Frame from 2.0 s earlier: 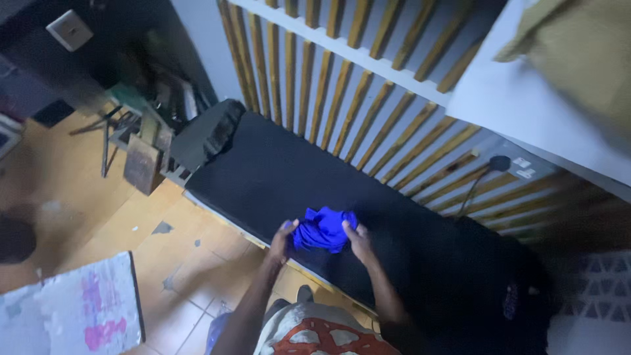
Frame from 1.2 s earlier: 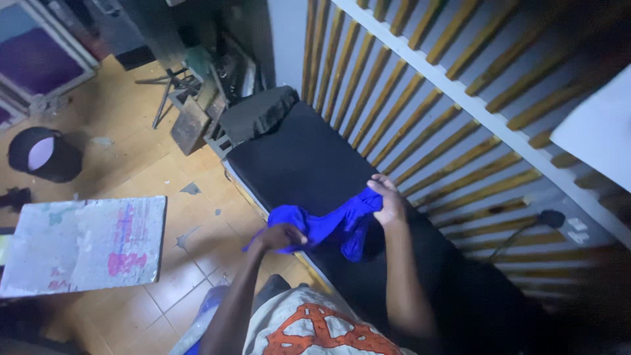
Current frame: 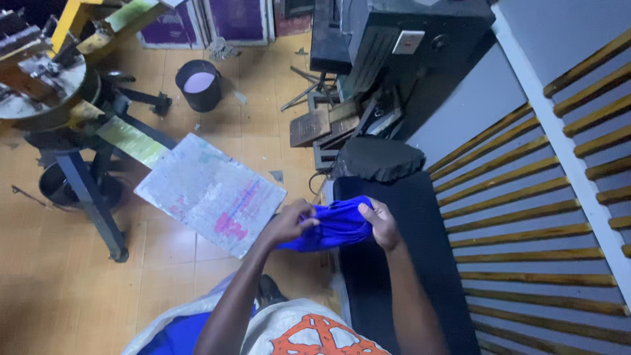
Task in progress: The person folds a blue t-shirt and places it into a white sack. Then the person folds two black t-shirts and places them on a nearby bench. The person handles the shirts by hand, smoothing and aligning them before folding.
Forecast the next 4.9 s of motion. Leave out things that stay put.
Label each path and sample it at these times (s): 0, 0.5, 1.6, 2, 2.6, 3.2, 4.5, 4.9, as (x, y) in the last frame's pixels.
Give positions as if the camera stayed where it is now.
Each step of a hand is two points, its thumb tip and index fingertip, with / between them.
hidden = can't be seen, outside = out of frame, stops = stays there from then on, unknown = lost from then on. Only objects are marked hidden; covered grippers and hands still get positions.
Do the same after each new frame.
blue t-shirt with white lettering: (335, 225) (341, 198) (208, 71) (210, 180) (227, 188) (248, 157) (325, 82) (260, 124)
left hand: (317, 221)/(313, 216) (320, 191)/(322, 176) (71, 29)/(70, 23) (172, 250)/(171, 236) (219, 231)/(222, 227) (247, 193)/(254, 200) (307, 17)/(320, 13) (228, 72)/(233, 71)
right hand: (358, 204)/(349, 207) (362, 162)/(358, 164) (323, 103)/(326, 89) (289, 194)/(279, 192) (314, 213)/(308, 209) (295, 195)/(294, 194) (367, 191)/(379, 183) (200, 137)/(206, 134)

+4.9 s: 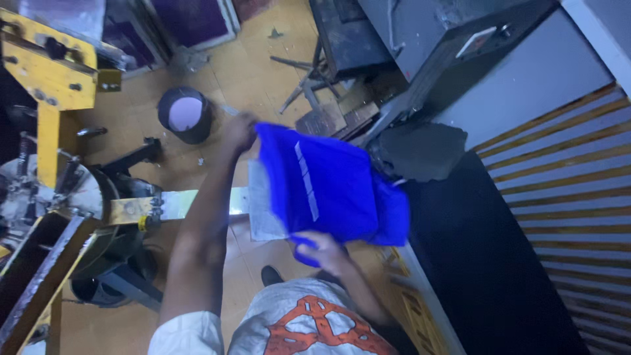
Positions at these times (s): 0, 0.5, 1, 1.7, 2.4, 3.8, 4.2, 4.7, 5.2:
blue t-shirt with white lettering: (330, 189) (311, 207) (304, 206) (301, 221) (303, 177) (299, 234) (297, 236) (299, 183) (298, 219)
left hand: (255, 128)/(259, 123) (266, 255)/(269, 252) (236, 236)/(243, 231) (200, 240)/(221, 228) (166, 196)/(169, 182) (258, 258)/(256, 262) (244, 287)/(242, 284) (163, 180)/(156, 163) (177, 284)/(181, 280)
right hand: (297, 247)/(293, 234) (250, 275)/(245, 265) (271, 259)/(270, 263) (391, 249)/(394, 244) (464, 176)/(468, 175) (376, 253)/(385, 252) (392, 250)/(399, 251) (466, 158)/(464, 157) (437, 234)/(439, 224)

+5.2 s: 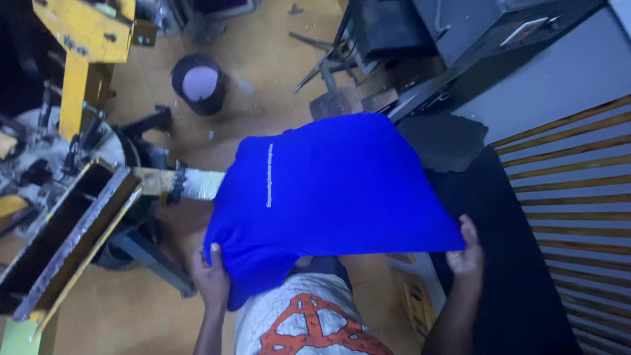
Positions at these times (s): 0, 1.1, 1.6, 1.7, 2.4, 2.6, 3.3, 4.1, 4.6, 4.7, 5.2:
blue t-shirt with white lettering: (330, 195) (318, 213) (320, 195) (319, 195) (319, 204) (321, 207) (312, 225) (313, 231) (315, 227) stops
left hand: (211, 244)/(213, 242) (241, 264)/(241, 240) (244, 191)/(236, 187) (244, 208)/(234, 202) (214, 214)/(218, 216) (216, 208)/(219, 215) (225, 235)/(221, 233) (238, 231)/(233, 238) (229, 216)/(230, 223) (230, 217)/(231, 220) (249, 209)/(236, 208)
right hand: (464, 225)/(465, 216) (430, 244)/(432, 235) (411, 210)/(399, 214) (403, 224)/(396, 220) (425, 220)/(423, 222) (431, 223)/(430, 223) (411, 245)/(414, 244) (407, 261)/(409, 265) (425, 256)/(427, 251) (423, 256)/(426, 252) (361, 222)/(362, 221)

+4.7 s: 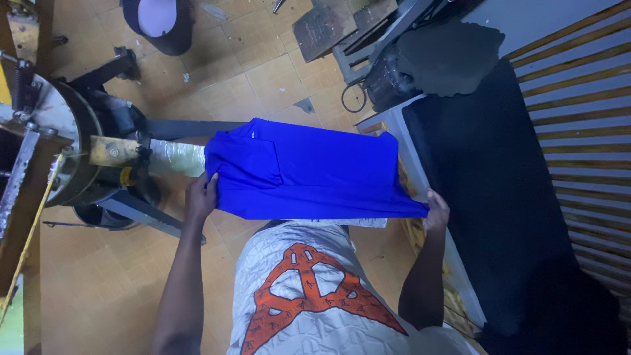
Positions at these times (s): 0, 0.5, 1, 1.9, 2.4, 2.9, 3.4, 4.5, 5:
left hand: (216, 174)/(218, 177) (233, 163)/(220, 164) (222, 151)/(220, 146) (232, 191)/(221, 186) (230, 184)/(220, 177) (230, 204)/(232, 187) (223, 134)/(211, 142) (223, 93)/(221, 99) (209, 160)/(209, 161)
right hand: (427, 191)/(430, 187) (360, 163)/(361, 162) (269, 158)/(272, 149) (280, 214)/(264, 212) (274, 212)/(262, 197) (272, 210)/(265, 207) (382, 131)/(383, 136) (409, 124)/(409, 120) (425, 169)/(430, 164)

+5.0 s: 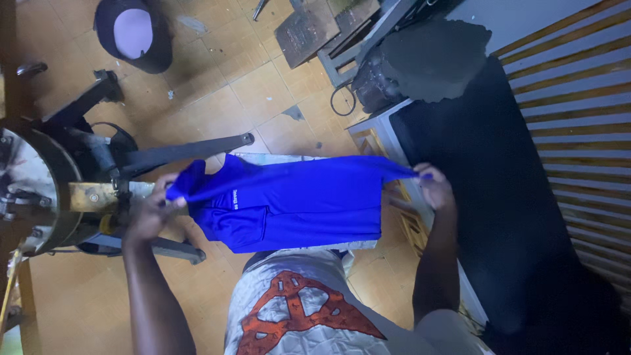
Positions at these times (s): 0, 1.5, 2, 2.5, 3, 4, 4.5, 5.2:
blue t-shirt with white lettering: (296, 202) (287, 207) (288, 211) (290, 209) (300, 207) (273, 206) stops
left hand: (186, 198)/(187, 197) (202, 200)/(194, 201) (230, 191)/(220, 177) (244, 191)/(229, 173) (317, 218)/(313, 194) (293, 229)/(284, 210) (286, 233)/(274, 207) (303, 222)/(284, 192)
right hand: (414, 181)/(419, 176) (252, 209)/(264, 206) (326, 174)/(332, 182) (381, 191)/(374, 191) (401, 187)/(400, 180) (277, 207)/(278, 191) (287, 227)/(286, 217) (316, 223)/(337, 197)

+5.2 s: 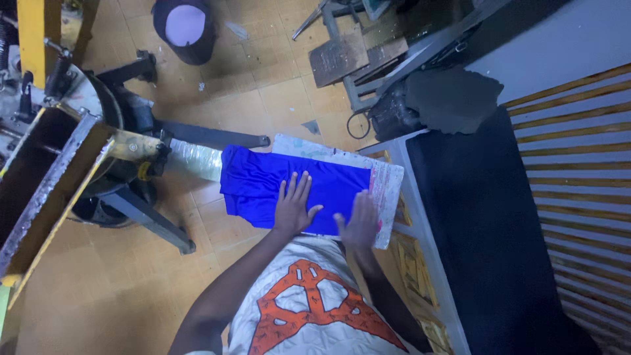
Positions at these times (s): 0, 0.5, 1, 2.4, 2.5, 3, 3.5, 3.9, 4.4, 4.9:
blue t-shirt with white lettering: (296, 190) (294, 192) (298, 185) (323, 189) (322, 187) (314, 191) (316, 192) (313, 191) (320, 188) (320, 187)
left hand: (325, 209)/(311, 179) (319, 206)/(309, 179) (296, 214)/(287, 190) (307, 185)/(318, 175) (289, 182)/(302, 172) (304, 201)/(290, 174) (294, 188)/(301, 184) (287, 215)/(290, 211) (306, 200)/(291, 174) (315, 189)/(301, 161)
right hand: (333, 215)/(356, 194) (335, 183)/(348, 164) (347, 192)/(357, 197) (321, 185)/(335, 161) (298, 185)/(312, 159) (299, 169)/(298, 156) (300, 154)/(298, 151) (298, 154)/(295, 143) (291, 174)/(289, 152) (329, 182)/(342, 161)

